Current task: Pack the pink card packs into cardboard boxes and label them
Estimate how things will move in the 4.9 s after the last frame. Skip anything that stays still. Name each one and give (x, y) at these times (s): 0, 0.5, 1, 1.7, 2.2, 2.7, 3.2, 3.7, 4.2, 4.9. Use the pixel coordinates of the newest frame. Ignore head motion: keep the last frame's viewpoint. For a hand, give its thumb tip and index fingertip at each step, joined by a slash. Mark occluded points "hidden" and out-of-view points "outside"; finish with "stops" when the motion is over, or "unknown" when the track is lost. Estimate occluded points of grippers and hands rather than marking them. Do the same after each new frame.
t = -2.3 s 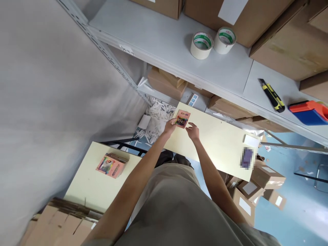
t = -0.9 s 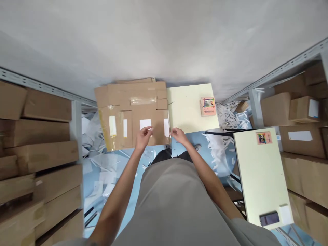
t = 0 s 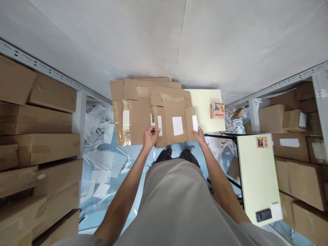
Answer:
cardboard box with white labels: (173, 120) (183, 119) (176, 120) (201, 117) (260, 142) (300, 183) (303, 193) (294, 184) (300, 186) (297, 192)
left hand: (160, 128)/(158, 130) (171, 130)/(169, 129) (160, 127)/(159, 129) (186, 126)/(183, 126) (245, 143)/(238, 141) (302, 172)/(295, 171) (309, 180)/(304, 180) (295, 167)/(288, 158) (300, 171)/(293, 164) (307, 175)/(291, 170)
right hand: (193, 131)/(193, 130) (198, 132)/(199, 133) (193, 132)/(194, 134) (210, 135)/(208, 135) (265, 176)/(266, 173) (309, 202)/(312, 202) (315, 219)/(307, 217) (310, 215)/(303, 213) (314, 216)/(308, 211) (310, 219)/(299, 208)

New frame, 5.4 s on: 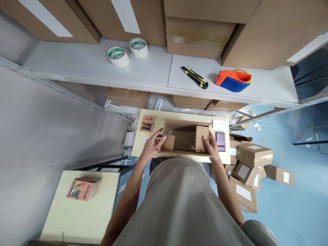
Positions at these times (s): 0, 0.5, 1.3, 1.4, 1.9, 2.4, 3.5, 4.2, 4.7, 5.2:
orange and blue tape dispenser: (233, 80) (233, 80) (233, 80) (233, 80) (233, 80) (233, 80) (233, 80) (230, 82) (223, 88) (197, 124)
left hand: (166, 137)/(163, 129) (167, 140)/(167, 132) (161, 152)/(163, 135) (164, 145)/(162, 134) (165, 136)/(157, 118) (169, 137)/(171, 134) (169, 133)/(170, 132) (191, 109)/(193, 107) (203, 115)/(206, 113) (190, 138)/(189, 137)
right hand: (205, 137)/(206, 127) (205, 137)/(206, 127) (213, 153)/(207, 137) (212, 145)/(207, 135) (208, 136)/(208, 134) (206, 140)/(204, 134) (205, 136)/(205, 132) (230, 95)/(237, 85) (221, 94)/(230, 89) (191, 133)/(196, 127)

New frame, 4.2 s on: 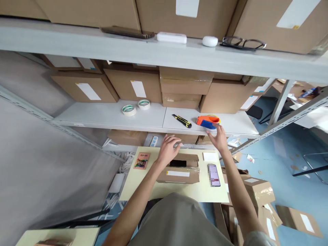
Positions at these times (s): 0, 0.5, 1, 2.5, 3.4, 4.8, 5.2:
cardboard box with white labels: (179, 169) (179, 169) (179, 169) (179, 169) (170, 164) hidden (170, 164)
orange and blue tape dispenser: (208, 122) (204, 126) (184, 154) (162, 169) (154, 159) (153, 167) (178, 163)
left hand: (180, 143)/(182, 141) (188, 147)/(191, 145) (179, 166)/(179, 166) (152, 163)/(156, 169) (157, 160)/(160, 165) unknown
right hand: (208, 131)/(211, 124) (202, 131)/(208, 127) (180, 161)/(184, 157) (160, 172)/(170, 173) (151, 160)/(165, 163) (153, 169)/(167, 169) (176, 164)/(190, 166)

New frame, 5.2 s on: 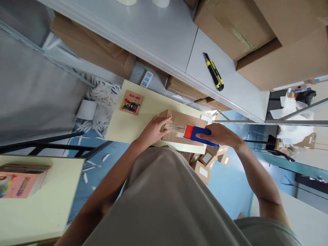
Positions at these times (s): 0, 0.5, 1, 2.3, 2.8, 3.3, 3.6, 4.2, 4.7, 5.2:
cardboard box with white labels: (179, 127) (189, 130) (192, 134) (180, 133) (208, 136) (208, 136) (208, 136) (192, 133) (190, 122) (176, 125)
orange and blue tape dispenser: (200, 135) (199, 135) (209, 139) (212, 139) (238, 116) (239, 89) stops
left hand: (168, 130)/(174, 117) (173, 129)/(168, 124) (176, 125)/(173, 124) (166, 126)/(161, 123) (234, 125)/(238, 115) (236, 117)/(241, 102) (188, 120)/(182, 108) (173, 126)/(168, 127) (165, 133)/(165, 132) (156, 129)/(154, 125)
right hand: (195, 135)/(208, 140) (195, 134)/(202, 136) (207, 139)/(212, 143) (209, 141)/(211, 141) (237, 123)/(238, 119) (238, 96)/(241, 86) (230, 115)/(238, 106) (203, 134)/(199, 133) (206, 140)/(204, 136) (195, 136)/(192, 134)

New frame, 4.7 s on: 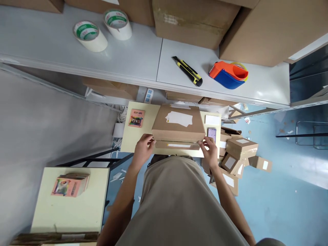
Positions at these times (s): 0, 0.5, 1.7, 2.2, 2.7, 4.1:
cardboard box with white labels: (178, 126) (175, 130) (172, 123) (173, 126) (175, 108) (143, 115)
left hand: (154, 140)/(156, 139) (153, 137)/(153, 134) (140, 129)/(141, 124) (151, 131)/(155, 129) (158, 114)/(161, 111) (101, 153)/(105, 154)
right hand: (200, 142)/(200, 138) (196, 139)/(194, 137) (198, 119)/(198, 117) (203, 126)/(199, 127) (199, 118)/(198, 118) (106, 139)/(112, 140)

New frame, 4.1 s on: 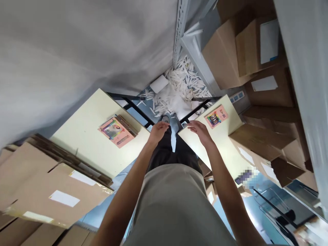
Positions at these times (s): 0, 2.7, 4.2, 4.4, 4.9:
white foam wrapping sheet: (180, 108) (171, 99) (222, 162) (231, 168) (231, 173)
right hand: (191, 122)/(190, 123) (184, 97)/(191, 97) (248, 185)/(252, 164) (264, 193)/(274, 172) (262, 204)/(264, 175)

